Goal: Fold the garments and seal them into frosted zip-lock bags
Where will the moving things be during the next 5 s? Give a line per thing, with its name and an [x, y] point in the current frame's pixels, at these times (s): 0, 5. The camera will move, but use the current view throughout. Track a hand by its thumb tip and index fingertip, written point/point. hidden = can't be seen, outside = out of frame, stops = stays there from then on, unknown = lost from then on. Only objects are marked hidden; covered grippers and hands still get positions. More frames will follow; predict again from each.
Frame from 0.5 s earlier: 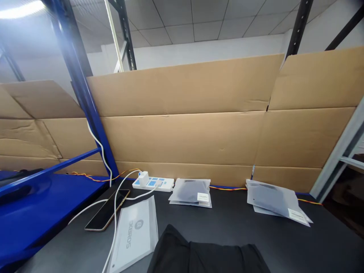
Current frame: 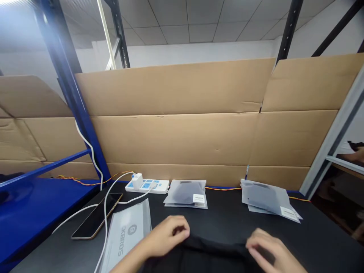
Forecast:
black garment: [206, 257] [230, 248]
frosted zip bag with ROCKBROS logo: [127, 237] [136, 245]
left hand: [188, 234]/[187, 241] [149, 218]/[159, 215]
right hand: [248, 250]/[248, 253] [240, 252]/[240, 240]

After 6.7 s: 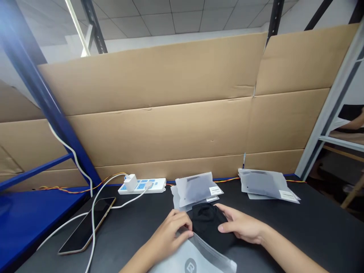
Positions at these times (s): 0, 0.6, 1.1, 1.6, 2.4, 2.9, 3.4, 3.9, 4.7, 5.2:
black garment: [209, 225] [203, 238] hidden hidden hidden hidden hidden hidden hidden hidden
frosted zip bag with ROCKBROS logo: [195, 259] [201, 261] [198, 262] [195, 253] [209, 246] [195, 234] [262, 171] [268, 177] stops
left hand: [191, 231]/[190, 234] [196, 244]/[202, 233] [198, 259]/[201, 252] [188, 240]/[190, 239] [183, 239]/[181, 241] [183, 217]/[183, 224] [180, 206]/[180, 214] [182, 211]/[180, 199] [176, 203]/[178, 203] [182, 198]/[182, 201]
right hand: [221, 234]/[208, 211] [215, 248]/[206, 236] [211, 241]/[207, 256] [212, 227]/[210, 224] [216, 206]/[218, 203] [208, 256]/[196, 224] [270, 185]/[262, 171] [258, 194]/[252, 185] [227, 197]/[223, 197] [218, 190]/[218, 183]

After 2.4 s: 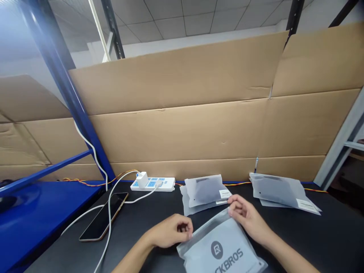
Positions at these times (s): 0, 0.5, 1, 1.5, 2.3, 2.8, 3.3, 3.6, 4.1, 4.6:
frosted zip bag with ROCKBROS logo: [221, 249] [206, 234] [277, 177] [282, 183] stops
frosted zip bag with white label: [206, 190] [206, 190] [206, 190] [206, 189] [206, 191] [207, 194] [212, 245] [212, 252] [202, 248] [212, 253]
left hand: [193, 238]/[191, 240] [195, 216]/[193, 224] [190, 206]/[190, 213] [192, 211]/[190, 199] [186, 203]/[188, 202] [192, 198]/[192, 201] [192, 220]/[191, 230] [205, 226]/[200, 226] [188, 205]/[185, 216] [195, 209]/[194, 220]
right hand: [228, 209]/[229, 206] [219, 259]/[207, 225] [286, 192]/[277, 176] [272, 200]/[266, 190] [238, 201]/[233, 201] [230, 193]/[228, 185] [234, 233]/[241, 250] [204, 219]/[209, 227] [215, 229]/[226, 241] [226, 240]/[217, 236]

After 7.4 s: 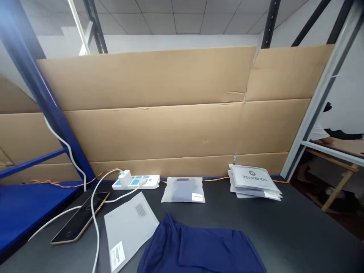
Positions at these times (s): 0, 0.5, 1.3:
navy blue garment: [202, 250] [216, 246] [202, 239]

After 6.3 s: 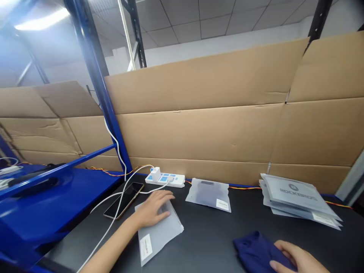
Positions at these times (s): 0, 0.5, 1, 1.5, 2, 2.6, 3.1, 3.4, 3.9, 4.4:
navy blue garment: hidden [253, 237] [241, 224] [238, 231] [239, 246] [236, 240] [227, 237] hidden hidden hidden
frosted zip bag with white label: [158, 230] [184, 246] [224, 263] [219, 262] [218, 262] [229, 263] [228, 260] [230, 262] [222, 258] [224, 258]
left hand: [169, 211]/[175, 200] [189, 225]/[191, 218] [229, 252]/[232, 250] [226, 246]/[220, 240] [230, 261]/[220, 237] [224, 240]/[222, 233] [222, 244]/[218, 238] [226, 264]/[223, 244] [219, 233]/[217, 245] [239, 236]/[236, 238]

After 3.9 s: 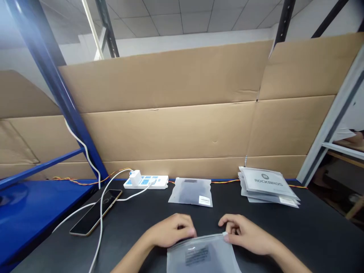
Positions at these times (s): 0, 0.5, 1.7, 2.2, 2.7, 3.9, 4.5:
frosted zip bag with white label: [202, 256] [204, 256] [218, 236] [261, 168] [268, 178] stops
frosted zip bag with white label: [191, 192] [191, 192] [191, 192] [191, 192] [191, 192] [194, 193] [209, 244]
left hand: [199, 232]/[198, 243] [219, 230]/[216, 233] [187, 212]/[189, 214] [187, 212]/[189, 215] [190, 227]/[197, 222] [181, 206]/[187, 196] [197, 218]/[197, 220]
right hand: [223, 236]/[218, 227] [218, 229]/[218, 218] [221, 265]/[214, 243] [272, 174]/[263, 164] [234, 196]/[223, 191] [223, 195]/[219, 191] [212, 230]/[211, 226]

